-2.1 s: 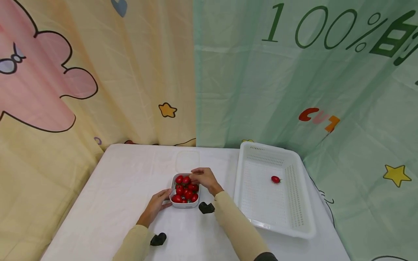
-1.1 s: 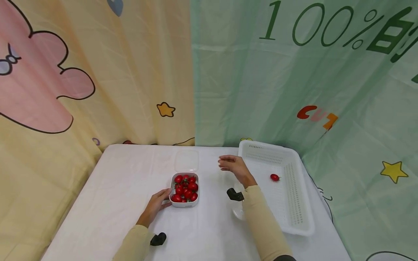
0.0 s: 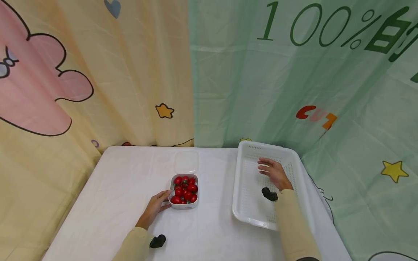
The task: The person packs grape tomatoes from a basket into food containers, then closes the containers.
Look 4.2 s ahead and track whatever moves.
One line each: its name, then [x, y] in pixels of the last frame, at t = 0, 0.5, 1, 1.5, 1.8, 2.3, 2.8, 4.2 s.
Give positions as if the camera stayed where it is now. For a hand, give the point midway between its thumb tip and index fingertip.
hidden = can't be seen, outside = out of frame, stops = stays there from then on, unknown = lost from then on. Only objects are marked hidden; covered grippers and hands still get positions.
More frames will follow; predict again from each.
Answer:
red grape tomato: [274, 178] [274, 178] [274, 177] [267, 178] [259, 178] [247, 176] [244, 174] [243, 165]
right hand: [259, 163] [269, 168] [272, 174] [265, 177] [259, 177] [248, 175] [242, 175] [241, 165]

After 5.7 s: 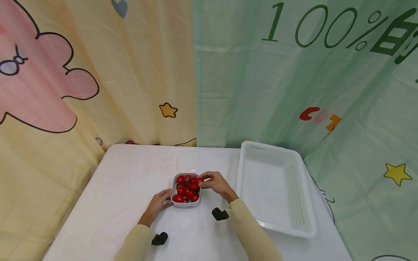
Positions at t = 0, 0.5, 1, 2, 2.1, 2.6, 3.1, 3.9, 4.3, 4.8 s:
red grape tomato: [198, 181] [192, 191] [192, 187] stops
left hand: [171, 190] [171, 190] [171, 190] [168, 178] [168, 172] [169, 161] [171, 160] [175, 158] stops
right hand: [196, 182] [189, 192] [191, 188] [200, 165] [201, 164] [200, 162] [197, 164] [197, 159] [201, 154] [203, 154]

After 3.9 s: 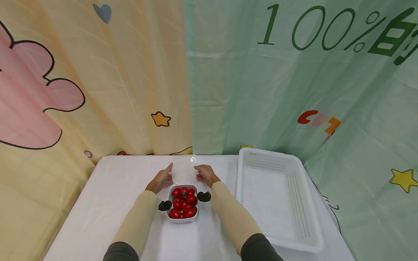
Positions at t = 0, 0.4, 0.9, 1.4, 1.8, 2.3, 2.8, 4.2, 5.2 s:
translucent plastic container lid: [184, 169] [186, 167] [186, 168] [186, 170] [183, 176] [183, 182] [182, 188] [181, 202] [181, 206]
left hand: [170, 169] [170, 166] [171, 168] [170, 170] [168, 174] [167, 181] [167, 190] [167, 204] [168, 208]
right hand: [193, 169] [197, 163] [199, 163] [200, 164] [197, 169] [195, 176] [194, 183] [189, 203] [189, 205]

